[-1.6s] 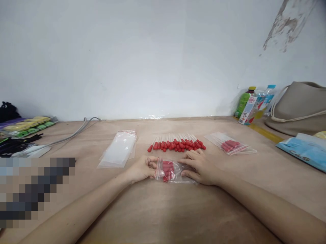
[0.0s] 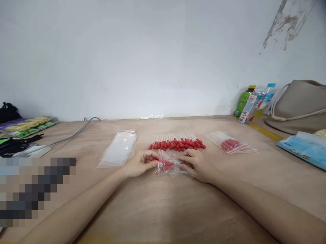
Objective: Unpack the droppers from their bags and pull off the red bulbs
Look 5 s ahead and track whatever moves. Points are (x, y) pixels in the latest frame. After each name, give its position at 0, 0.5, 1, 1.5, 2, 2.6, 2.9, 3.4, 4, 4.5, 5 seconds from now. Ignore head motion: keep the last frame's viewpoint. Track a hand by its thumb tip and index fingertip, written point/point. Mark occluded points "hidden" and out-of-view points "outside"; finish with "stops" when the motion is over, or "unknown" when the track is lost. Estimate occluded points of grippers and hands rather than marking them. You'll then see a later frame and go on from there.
bunch of red-bulb droppers: (159, 160) (131, 132) (147, 139) (146, 142) (146, 142) (146, 142) (146, 142) hidden hidden hidden hidden
bunch of red-bulb droppers: (171, 165) (171, 165) (171, 165) (171, 165) (171, 165) (165, 159) (126, 119) (147, 140) (146, 143) hidden hidden
left hand: (159, 163)/(161, 160) (127, 133)/(127, 133) (148, 141)/(146, 140) (147, 143)/(145, 141) (166, 171)/(169, 164) (164, 160)/(165, 157) (123, 124)/(123, 121) (147, 143)/(147, 138) (149, 143)/(151, 144) (157, 155)/(162, 150) (166, 169)/(166, 157)
right hand: (181, 166)/(178, 160) (181, 166)/(178, 161) (181, 165)/(178, 161) (181, 166)/(178, 162) (181, 167)/(176, 161) (181, 169)/(176, 157) (182, 169)/(176, 159) (182, 169)/(176, 159) (182, 171)/(175, 159) (183, 181)/(173, 160) (186, 166)/(180, 157)

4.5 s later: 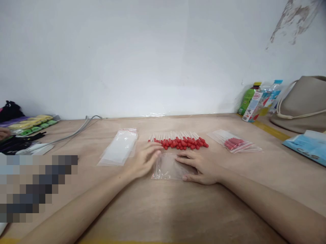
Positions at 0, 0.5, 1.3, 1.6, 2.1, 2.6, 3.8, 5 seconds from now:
clear zip bag: (171, 167) (173, 168) (129, 137) (125, 143) (120, 144) stops
clear zip bag: (231, 141) (231, 141) (227, 140) (225, 123) (172, 171) (170, 171) (176, 167) (177, 169)
left hand: (159, 153)/(164, 148) (167, 168)/(168, 156) (127, 135)/(123, 133) (120, 143)/(115, 136) (169, 162)/(167, 156) (162, 156)/(159, 157) (163, 159)/(158, 154) (168, 165)/(162, 153)
right hand: (185, 180)/(175, 159) (188, 165)/(182, 156) (226, 139)/(226, 140) (227, 126)/(227, 127) (179, 165)/(185, 173) (181, 177)/(174, 164) (182, 164)/(186, 164) (169, 159)/(163, 163)

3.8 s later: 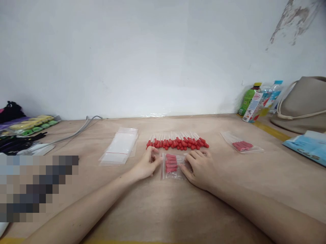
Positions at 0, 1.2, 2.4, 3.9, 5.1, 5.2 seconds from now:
bunch of red-bulb droppers: hidden hidden hidden (168, 159) (143, 139) (143, 140)
left hand: (164, 159)/(159, 154) (168, 165)/(163, 153) (159, 160)/(163, 158) (165, 162)/(170, 161) (146, 140)/(143, 141) (147, 140)/(144, 142)
right hand: (182, 164)/(187, 164) (170, 159)/(164, 163) (175, 155)/(173, 156) (187, 164)/(184, 158) stops

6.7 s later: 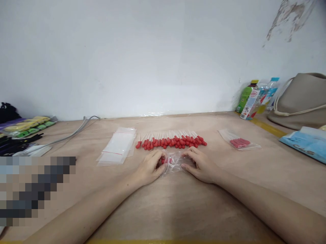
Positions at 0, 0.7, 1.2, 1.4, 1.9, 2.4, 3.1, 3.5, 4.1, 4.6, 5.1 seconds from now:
clear zip bag: (175, 163) (168, 159) (167, 160) (168, 160) (169, 163) (177, 166) (166, 160) (123, 143) (119, 143) stops
clear zip bag: (238, 140) (238, 140) (238, 140) (238, 140) (238, 140) (238, 140) (235, 140) (233, 129) (164, 175) (164, 167) (160, 166)
bunch of red-bulb droppers: (167, 161) (154, 149) (139, 137) (142, 140) (142, 141) hidden hidden hidden hidden hidden hidden
left hand: (165, 163)/(166, 162) (150, 148)/(150, 144) (139, 136)/(142, 135) (143, 142)/(147, 140) (160, 154)/(164, 148) (167, 171)/(172, 159) (154, 150)/(150, 152) (115, 139)/(109, 134) (168, 164)/(172, 153) (164, 165)/(173, 158) (170, 168)/(176, 160)
right hand: (185, 165)/(182, 158) (184, 166)/(180, 157) (184, 166)/(179, 157) (184, 167)/(179, 157) (183, 167)/(178, 157) (197, 154)/(194, 151) (231, 140)/(235, 137) (237, 135)/(235, 128) (174, 182)/(165, 164) (182, 160)/(181, 162) (180, 162)/(177, 162)

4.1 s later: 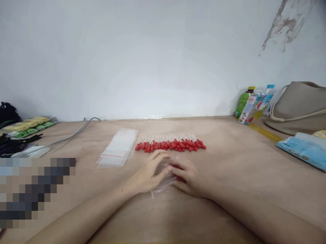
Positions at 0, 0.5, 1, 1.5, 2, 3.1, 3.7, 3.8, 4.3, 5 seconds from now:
clear zip bag: (166, 178) (165, 170) (161, 169) (162, 171) (161, 172) (161, 172) (162, 172) (161, 172) (161, 171) (160, 167)
left hand: (168, 167)/(172, 156) (164, 168)/(173, 160) (170, 171)/(176, 163) (172, 164)/(178, 162) (173, 164)/(175, 164) (172, 165)/(175, 166) (171, 163)/(172, 167) (172, 163)/(172, 167) (171, 163)/(168, 169) (161, 155)/(168, 156)
right hand: (174, 185)/(165, 167) (182, 163)/(181, 165) (180, 165)/(177, 165) (180, 164)/(180, 169) (178, 166)/(179, 169) (178, 166)/(178, 169) (178, 166)/(179, 170) (178, 165)/(178, 170) (178, 165)/(176, 171) (178, 161)/(177, 168)

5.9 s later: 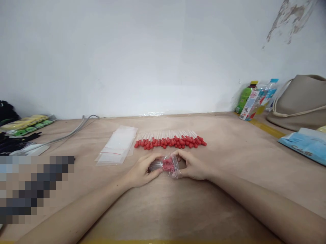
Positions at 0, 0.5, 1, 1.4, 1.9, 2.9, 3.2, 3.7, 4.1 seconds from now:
bunch of red-bulb droppers: hidden (174, 156) (176, 153) (190, 119) hidden hidden hidden hidden hidden
bunch of red-bulb droppers: hidden hidden (167, 166) (167, 166) (167, 166) (167, 166) (168, 164) (168, 163) (177, 157)
right hand: (174, 176)/(170, 160) (177, 161)/(172, 154) (181, 148)/(180, 148) (195, 120)/(194, 117) unknown

